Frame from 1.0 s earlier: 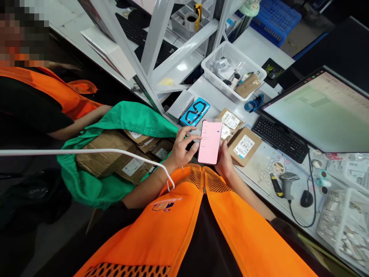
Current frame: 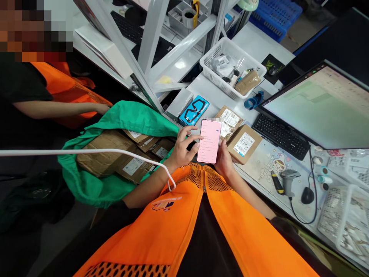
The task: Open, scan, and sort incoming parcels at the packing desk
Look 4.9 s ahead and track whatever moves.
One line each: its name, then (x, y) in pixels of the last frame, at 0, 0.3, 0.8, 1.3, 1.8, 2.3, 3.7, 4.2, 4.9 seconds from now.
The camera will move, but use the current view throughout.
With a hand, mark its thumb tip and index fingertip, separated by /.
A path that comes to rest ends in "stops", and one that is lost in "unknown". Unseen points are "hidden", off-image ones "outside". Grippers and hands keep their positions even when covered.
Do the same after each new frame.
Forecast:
left hand: (200, 144)/(203, 139) (202, 147)/(205, 146) (195, 139)/(199, 132) (202, 154)/(210, 137) stops
right hand: (224, 139)/(209, 134) (224, 138)/(209, 134) (224, 139)/(210, 137) (218, 147)/(210, 137) (208, 149)/(211, 136) (215, 154)/(212, 136) (212, 154)/(213, 136) (209, 153)/(212, 136) (214, 151)/(212, 137)

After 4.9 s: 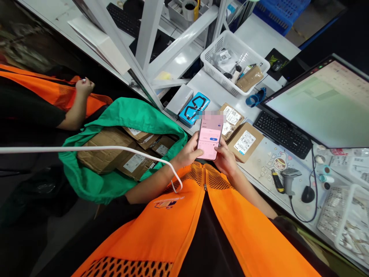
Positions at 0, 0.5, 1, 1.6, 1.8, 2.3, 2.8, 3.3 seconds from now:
right hand: (214, 149)/(212, 135) (210, 149)/(211, 136) (207, 149)/(210, 135) (210, 152)/(212, 136) (214, 145)/(213, 137) (219, 143)/(213, 137) stops

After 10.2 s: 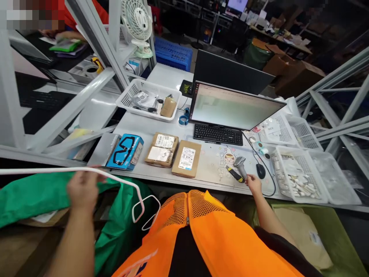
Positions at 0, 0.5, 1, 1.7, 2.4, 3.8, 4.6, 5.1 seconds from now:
brown cardboard box with label and yellow tape: (187, 158) (189, 157) (204, 161) (210, 165) (215, 166) (214, 165) (208, 164) (211, 165)
left hand: (104, 165)/(107, 164) (194, 164)/(180, 155) (207, 173)/(196, 158) (206, 175)/(191, 158) (202, 167)/(195, 162) (208, 178)/(202, 163) (203, 157)/(196, 153) (202, 152)/(200, 154)
right hand: (247, 176)/(245, 176) (250, 171)/(248, 167) (240, 169)/(242, 164) (242, 170)/(241, 168) (237, 170)/(235, 164) (228, 144)/(230, 142) unknown

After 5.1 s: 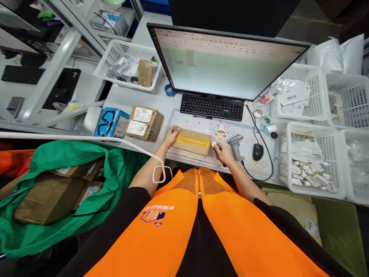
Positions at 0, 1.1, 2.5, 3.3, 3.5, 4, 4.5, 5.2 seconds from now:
yellow and black utility knife: (217, 150) (230, 163) (212, 153) (170, 149) (175, 147) (220, 146) (221, 150) (221, 150)
left hand: (179, 128)/(179, 129) (172, 132)/(170, 133) (186, 155)/(173, 137) (177, 154)/(170, 147) (176, 154)/(171, 146) (178, 149)/(180, 133) (182, 145)/(186, 138) (181, 127)/(181, 127)
right hand: (213, 144)/(214, 150) (227, 154)/(225, 158) (208, 155)/(208, 149) (172, 152)/(169, 145) (180, 151)/(178, 147) (220, 151)/(219, 143) (202, 156)/(197, 151) (196, 161)/(194, 158)

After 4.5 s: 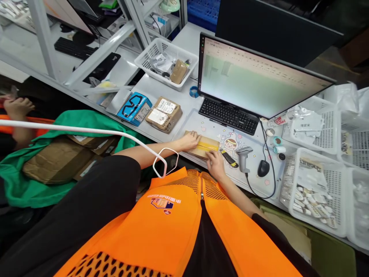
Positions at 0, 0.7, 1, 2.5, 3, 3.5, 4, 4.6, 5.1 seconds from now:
brown cardboard box with label and yellow tape: (203, 146) (200, 144) (199, 147) (211, 153) (309, 254) hidden hidden hidden hidden
blue safety glasses box: hidden (199, 147) (199, 147) hidden (205, 144) (200, 137) (200, 137) (198, 141) (194, 146)
left hand: (197, 143)/(201, 137) (200, 126)/(199, 126) (198, 123)/(201, 122) (188, 131)/(186, 128) (221, 150)/(227, 138) (196, 145)/(202, 127) (194, 142)/(199, 127) (191, 154)/(186, 134) (189, 152)/(189, 139)
right hand: (213, 157)/(209, 152) (207, 160)/(204, 158) (207, 161)/(200, 158) (238, 149)/(222, 150) outside outside (231, 195)/(231, 194) (239, 158)/(248, 156) (240, 156)/(246, 157)

